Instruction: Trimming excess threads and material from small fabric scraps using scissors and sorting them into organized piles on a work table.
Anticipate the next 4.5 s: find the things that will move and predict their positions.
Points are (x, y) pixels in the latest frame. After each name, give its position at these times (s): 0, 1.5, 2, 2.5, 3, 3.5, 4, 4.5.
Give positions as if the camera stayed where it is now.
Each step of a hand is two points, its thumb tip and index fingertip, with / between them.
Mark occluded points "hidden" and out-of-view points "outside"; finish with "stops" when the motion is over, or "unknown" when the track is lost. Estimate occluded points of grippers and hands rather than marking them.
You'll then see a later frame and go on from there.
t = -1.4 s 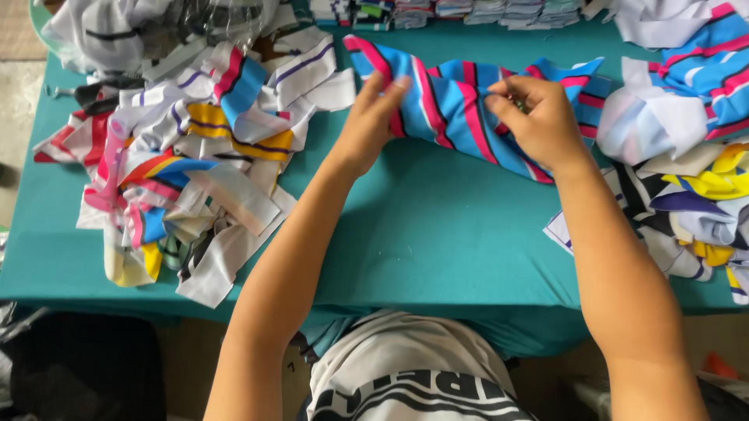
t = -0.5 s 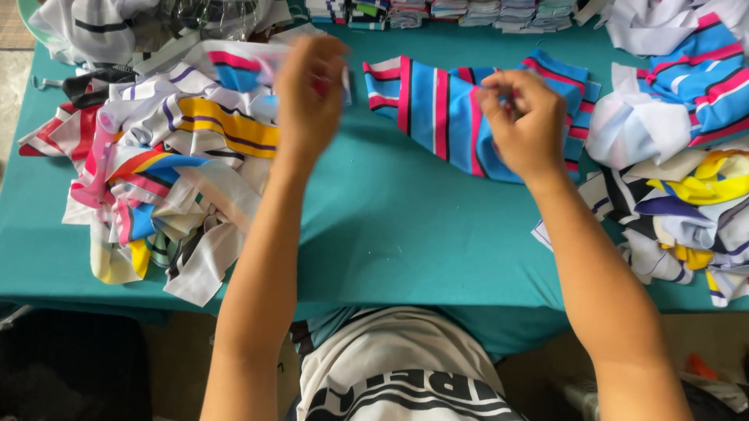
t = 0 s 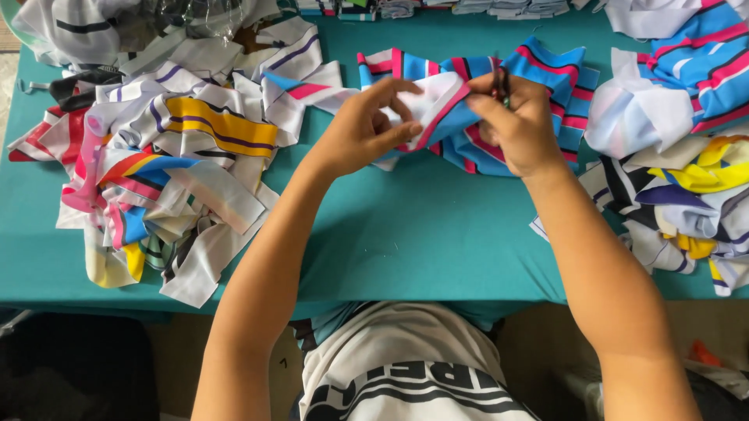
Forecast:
small thread snips: (501, 84) (476, 101) (511, 95) (626, 81) (582, 68) (475, 104) (532, 71) (481, 98)
narrow blue strip with pink and white bands: (424, 108) (410, 93) (440, 127) (488, 60) (466, 85) (442, 104) (475, 110) (439, 84)
left hand: (420, 128)/(422, 97) (418, 102)/(424, 87) (453, 159)/(460, 128) (400, 112)/(394, 94) (375, 98)/(386, 64) (426, 143)/(450, 74) (448, 158)/(451, 158) (421, 96)/(424, 103)
right hand: (470, 98)/(466, 95) (440, 112)/(453, 124) (493, 123)/(496, 130) (656, 44)/(627, 35) (564, 39)/(569, 47) (440, 103)/(450, 129) (491, 64)/(502, 94) (464, 89)/(458, 122)

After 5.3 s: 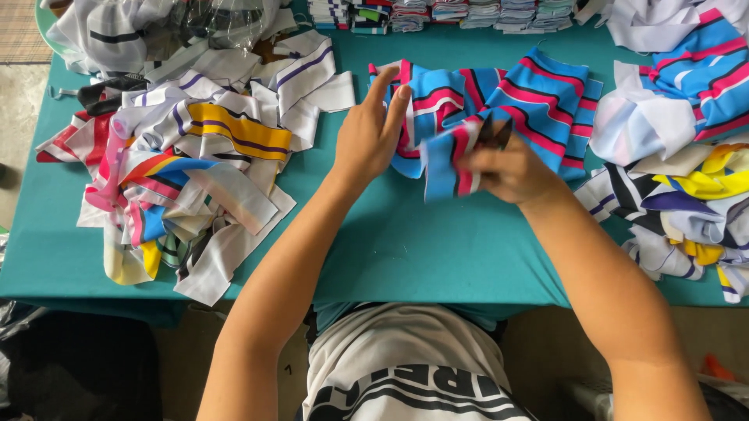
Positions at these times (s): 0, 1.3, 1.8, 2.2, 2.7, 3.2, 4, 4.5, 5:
small thread snips: (494, 136) (490, 111) (491, 117) (470, 123) (441, 124) stops
narrow blue strip with pink and white bands: (442, 150) (438, 129) (440, 135) (405, 96) (407, 96) (415, 102) stops
left hand: (405, 89)/(401, 71) (434, 111)/(453, 105) (435, 115)/(455, 102) (419, 105)/(408, 69) (423, 107)/(413, 70) (429, 114)/(424, 78) stops
right hand: (462, 160)/(463, 161) (448, 128)/(450, 127) (454, 134)/(454, 135) (455, 129)/(450, 125) (451, 121)/(420, 131) (452, 118)/(430, 141) stops

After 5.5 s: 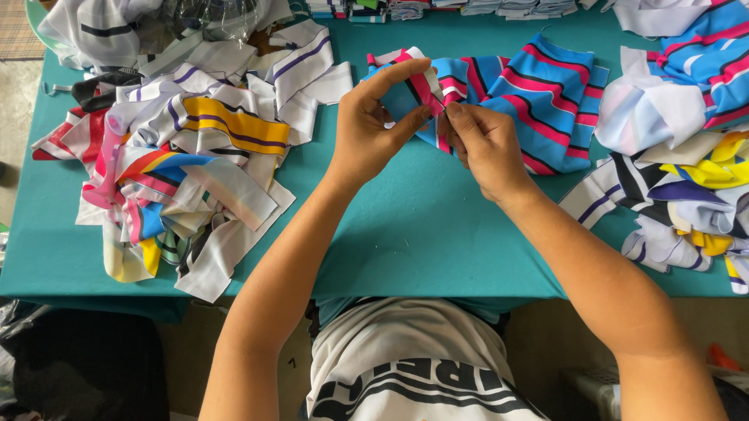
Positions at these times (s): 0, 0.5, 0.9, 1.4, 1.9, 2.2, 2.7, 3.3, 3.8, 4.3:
left hand: (432, 107)/(427, 66) (434, 110)/(430, 68) (433, 110)/(428, 67) (434, 111)/(429, 67) (437, 114)/(428, 65) (438, 119)/(435, 69) (440, 119)/(434, 70) stops
right hand: (452, 106)/(439, 135) (452, 107)/(437, 135) (455, 106)/(437, 132) (452, 107)/(450, 144) (452, 106)/(455, 145) stops

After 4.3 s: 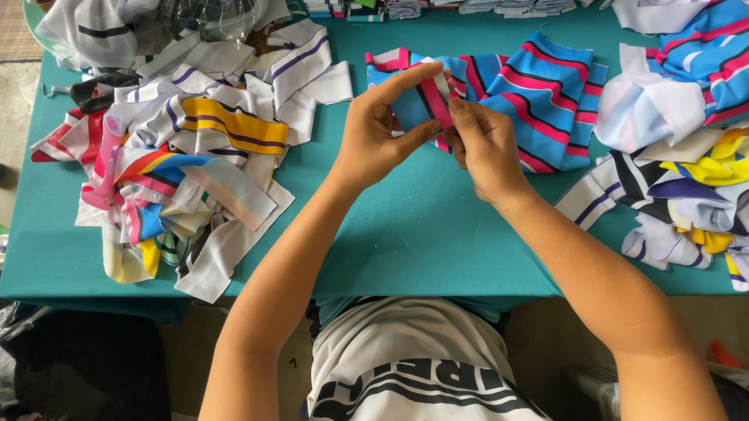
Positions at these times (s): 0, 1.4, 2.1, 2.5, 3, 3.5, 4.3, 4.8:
narrow blue strip with pink and white bands: (426, 103) (431, 107) (434, 111) (433, 113) (436, 116) stops
left hand: (443, 121)/(437, 67) (450, 128)/(448, 68) (453, 136)/(453, 68) (452, 142)/(453, 65) (461, 146)/(456, 62) (460, 148)/(455, 61) (459, 148)/(451, 58) (461, 154)/(456, 60)
right hand: (454, 103)/(457, 141) (457, 99)/(465, 138) (459, 99)/(471, 139) (459, 100)/(471, 139) (461, 99)/(474, 140) (463, 98)/(470, 138) (464, 99)/(467, 137) (467, 96)/(464, 135)

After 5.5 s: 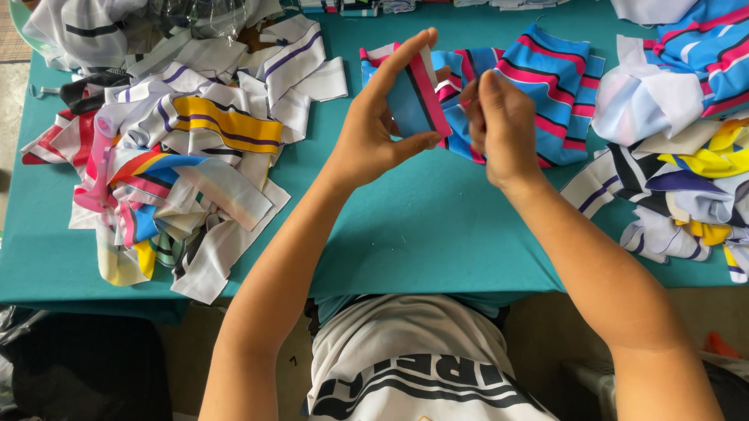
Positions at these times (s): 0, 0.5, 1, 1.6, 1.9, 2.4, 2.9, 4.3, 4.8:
small thread snips: (477, 89) (492, 73) (486, 87) (463, 104) (461, 119) (467, 100) (447, 92) (448, 95) (434, 110)
narrow blue strip with pink and white bands: (417, 101) (451, 126) (432, 100) (427, 111) (426, 137) (420, 119) (394, 95) (393, 89) (404, 92)
left hand: (449, 141)/(425, 41) (466, 190)/(462, 67) (447, 116)/(436, 138) (418, 98)/(396, 94) (435, 110)/(441, 103) (424, 101)/(424, 79) (413, 96)/(402, 55) (422, 98)/(397, 29) (429, 105)/(412, 39)
right hand: (489, 75)/(466, 104) (463, 87)/(477, 113) (459, 100)/(450, 98) (441, 123)/(458, 138) (443, 132)/(451, 144) (448, 109)/(453, 123) (458, 94)/(438, 133) (451, 74)/(471, 141) (433, 93)/(450, 142)

